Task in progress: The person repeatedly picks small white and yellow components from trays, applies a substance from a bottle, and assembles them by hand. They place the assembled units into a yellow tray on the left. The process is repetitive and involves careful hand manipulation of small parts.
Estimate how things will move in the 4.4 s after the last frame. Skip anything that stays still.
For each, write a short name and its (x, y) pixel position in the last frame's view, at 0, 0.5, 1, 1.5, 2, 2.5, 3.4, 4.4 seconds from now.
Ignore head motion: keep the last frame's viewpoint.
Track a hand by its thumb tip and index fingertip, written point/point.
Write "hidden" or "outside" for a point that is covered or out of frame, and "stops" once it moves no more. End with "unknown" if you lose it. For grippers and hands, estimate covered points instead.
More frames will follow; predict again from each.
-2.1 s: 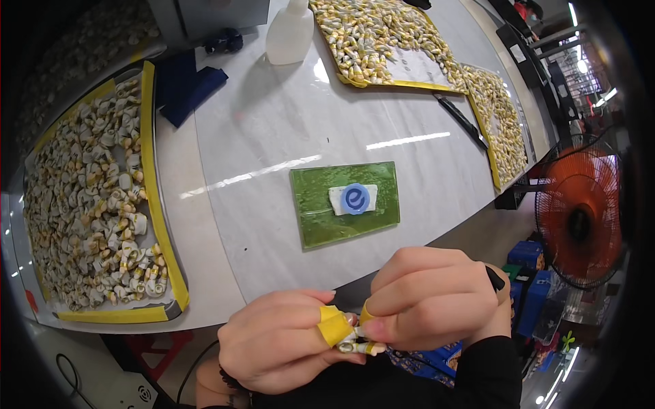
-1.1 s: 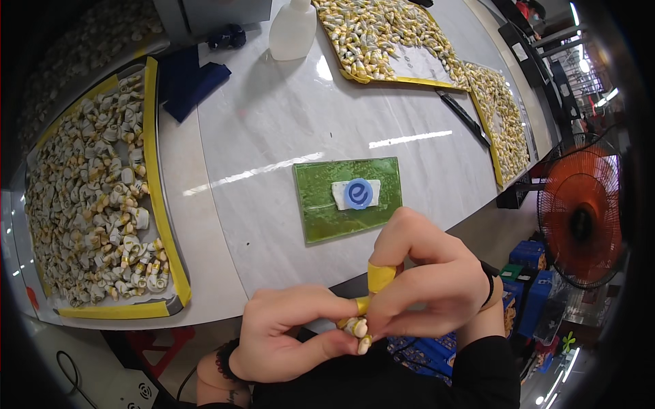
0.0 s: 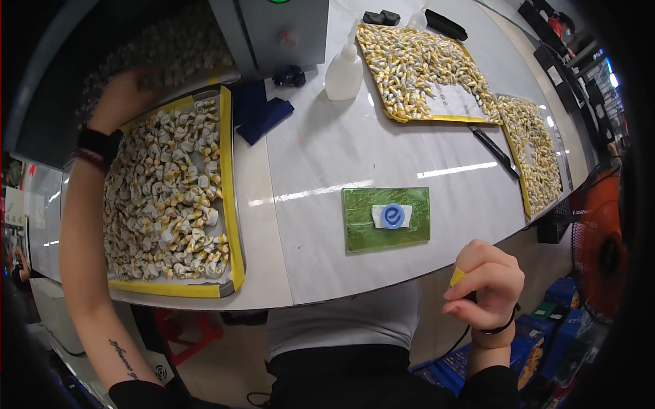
white and yellow figurine torso: hidden (171, 325) (345, 364) (348, 355) (340, 332) (347, 314) (371, 325) (366, 307)
small white and yellow figurine arm: hidden hidden hidden hidden (432, 203) (394, 224) hidden (376, 289)
left hand: (157, 91)/(150, 71) (173, 321)/(192, 288) (347, 378)/(363, 355) (345, 382)/(359, 341) (336, 347)/(356, 309) (317, 306)/(364, 305) (357, 303)/(374, 317) (342, 285)/(386, 310)
right hand: (438, 308)/(450, 295) (476, 132)/(475, 126) (436, 98)/(440, 95) (436, 96)/(438, 92) (444, 205)/(442, 196) (407, 223)/(403, 218) (382, 301)/(378, 298) (535, 172)/(535, 166)

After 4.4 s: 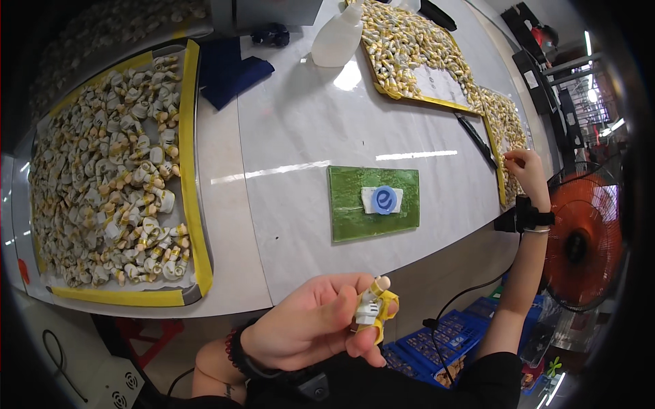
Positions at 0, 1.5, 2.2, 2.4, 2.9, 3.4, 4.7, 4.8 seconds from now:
white and yellow figurine torso: (368, 310) (317, 305) (322, 311) (326, 310) (355, 332) (367, 336) (365, 326) (364, 323)
small white and yellow figurine arm: (379, 288) (309, 293) (314, 308) (323, 312) (378, 341) (385, 343) (377, 342) (376, 339)
small white and yellow figurine arm: hidden hidden (395, 203) (396, 226) (393, 305) (382, 325) (370, 328) (369, 325)
left hand: (345, 290)/(384, 309) (271, 298)/(337, 288) (287, 313)/(335, 293) (301, 313)/(336, 295) (375, 359)/(360, 312) (376, 350)/(373, 319) (365, 339)/(366, 319) (364, 336)/(366, 316)
right hand: (507, 163)/(507, 156) (517, 155)/(521, 153) (413, 207)/(404, 193) (408, 210)/(402, 201) (403, 295)/(406, 292) (392, 321)/(398, 318) (373, 344)/(383, 326) (372, 341)/(382, 323)

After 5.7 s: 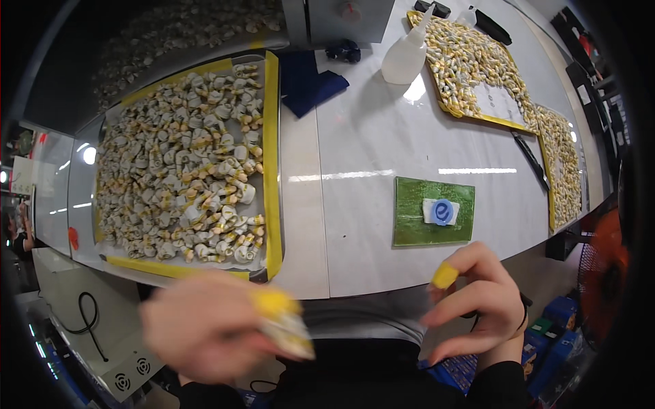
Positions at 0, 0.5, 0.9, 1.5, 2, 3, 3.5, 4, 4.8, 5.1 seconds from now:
white and yellow figurine torso: hidden hidden hidden hidden hidden hidden (107, 73) (342, 330) (377, 325) (376, 323)
left hand: (291, 328)/(276, 304) (165, 217)/(155, 167) (116, 156)/(115, 133) (113, 181)/(104, 155) (155, 178)/(143, 134) (103, 92)/(103, 82) (106, 50)/(118, 56) (325, 325)/(349, 342) (365, 335)/(393, 311) (364, 323)/(388, 315)
right hand: (426, 351)/(425, 320) (455, 330)/(461, 290) (453, 330)/(457, 296) (453, 324)/(456, 299) (450, 324)/(449, 308) (471, 308)/(474, 286) (497, 283)/(505, 264) (465, 94)/(464, 89) (469, 218)/(464, 207) (461, 227)/(454, 215)

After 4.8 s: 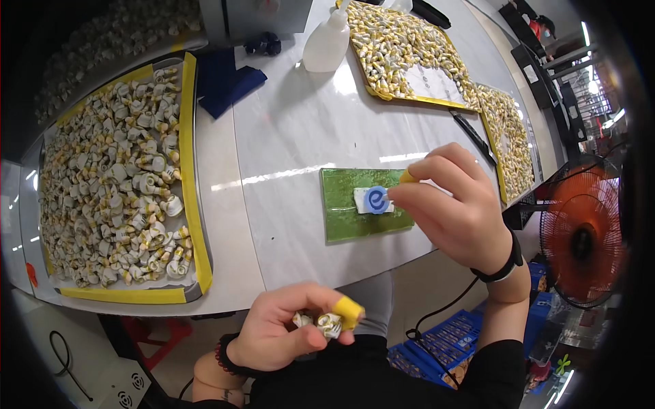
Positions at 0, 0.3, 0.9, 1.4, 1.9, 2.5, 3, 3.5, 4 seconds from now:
white and yellow figurine torso: (329, 325) (327, 323) (349, 316) (360, 321) (363, 318) (337, 325) (317, 305) (323, 313) (329, 317)
white and yellow figurine torso: (302, 320) (299, 314) hidden hidden (316, 316) (305, 315) (297, 297) stops
small white and yellow figurine arm: hidden hidden (360, 304) (370, 313) (379, 321) (351, 339) (320, 315) (335, 327) (344, 330)
left hand: (315, 338)/(345, 308) (311, 326)/(341, 313) (332, 290)/(358, 314) (351, 292)/(370, 311) (366, 345)/(358, 305) (351, 344)/(347, 307) (319, 319)/(321, 290) (333, 332)/(335, 294) (334, 340)/(337, 298)
right hand: (415, 203)/(407, 193) (407, 214)/(398, 202) (383, 284)/(377, 284) (372, 297)/(370, 302) (384, 315)/(388, 307) (533, 167)/(541, 148) (510, 138)/(512, 135) (434, 223)/(419, 211) (398, 207)/(391, 205)

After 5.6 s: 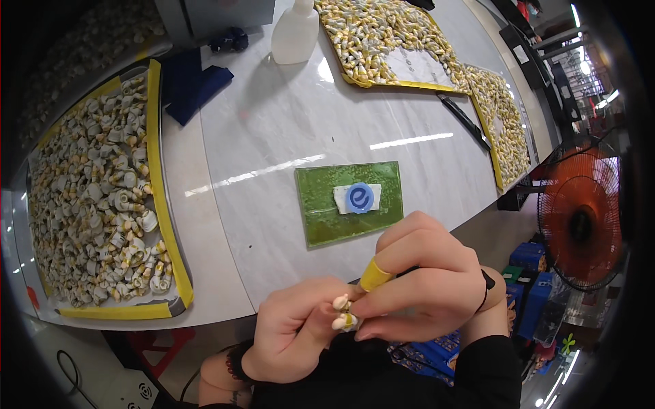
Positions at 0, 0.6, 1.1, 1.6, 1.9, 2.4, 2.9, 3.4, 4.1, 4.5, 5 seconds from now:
white and yellow figurine torso: (346, 315) (148, 274) hidden hidden hidden hidden hidden hidden hidden hidden hidden
white and yellow figurine torso: hidden hidden (322, 370) (322, 307) (304, 314) (298, 314) (291, 313) (335, 331) (325, 315) (303, 323) (296, 317)
small white and yellow figurine arm: hidden hidden hidden hidden hidden hidden hidden (338, 321) (346, 320) (381, 183) (372, 249)
left hand: (335, 320)/(362, 293) (155, 297)/(129, 262) (349, 390)/(335, 380) (312, 306)/(346, 283) (282, 316)/(330, 302) (261, 317)/(298, 299) (294, 338)/(308, 281) (315, 329)/(350, 315) (349, 332)/(319, 294) (328, 364)/(292, 295) (319, 349)/(278, 294)
right hand: (361, 324)/(363, 304) (425, 289)/(437, 260) (495, 130)/(495, 125) (498, 125)/(501, 124) (500, 137)/(497, 129) (396, 200)/(384, 189) (379, 211)/(373, 208) (368, 313)/(359, 308) (366, 316)/(366, 311) (406, 184)/(405, 180) (391, 212)/(385, 203)

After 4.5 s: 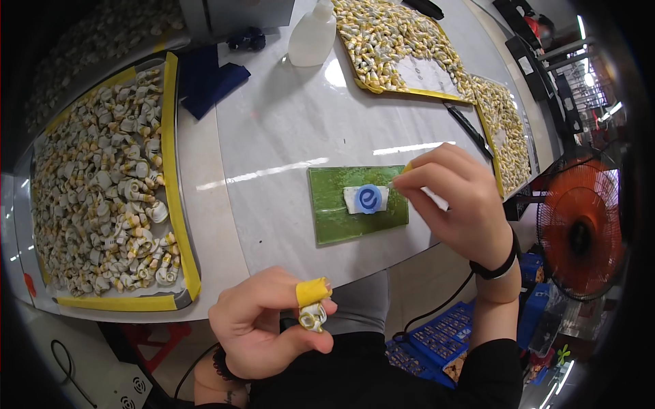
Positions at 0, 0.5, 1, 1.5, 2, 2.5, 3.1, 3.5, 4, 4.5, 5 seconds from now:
white and yellow figurine torso: (312, 317) (306, 310) (330, 332) (344, 335) (328, 323) (315, 312) (312, 322) (310, 323) (298, 319) (306, 321) (337, 336)
small white and yellow figurine arm: (390, 185) (380, 247) (360, 330) (357, 324) (351, 321) (326, 300) (320, 309) (319, 312) (308, 311) (327, 309) (355, 320)
small white and yellow figurine arm: hidden hidden hidden hidden hidden hidden hidden hidden (386, 203) (375, 259) (355, 336)
left hand: (337, 357)/(302, 289) (329, 341)/(287, 288) (351, 346)/(327, 310) (365, 354)/(330, 326) (339, 346)/(326, 294) (271, 300)/(335, 297) (260, 302)/(343, 308) (262, 308)/(334, 308) (267, 314)/(318, 301) (339, 366)/(287, 303) (358, 345)/(334, 325)
right hand: (413, 187)/(413, 183) (398, 213)/(393, 204) (376, 323)/(377, 320) (362, 321)/(370, 318) (471, 165)/(475, 136) (439, 64)/(436, 57) (448, 78)/(451, 76) (443, 83)/(440, 79) (404, 201)/(395, 195) (393, 249)/(395, 241) (378, 326)/(370, 319)

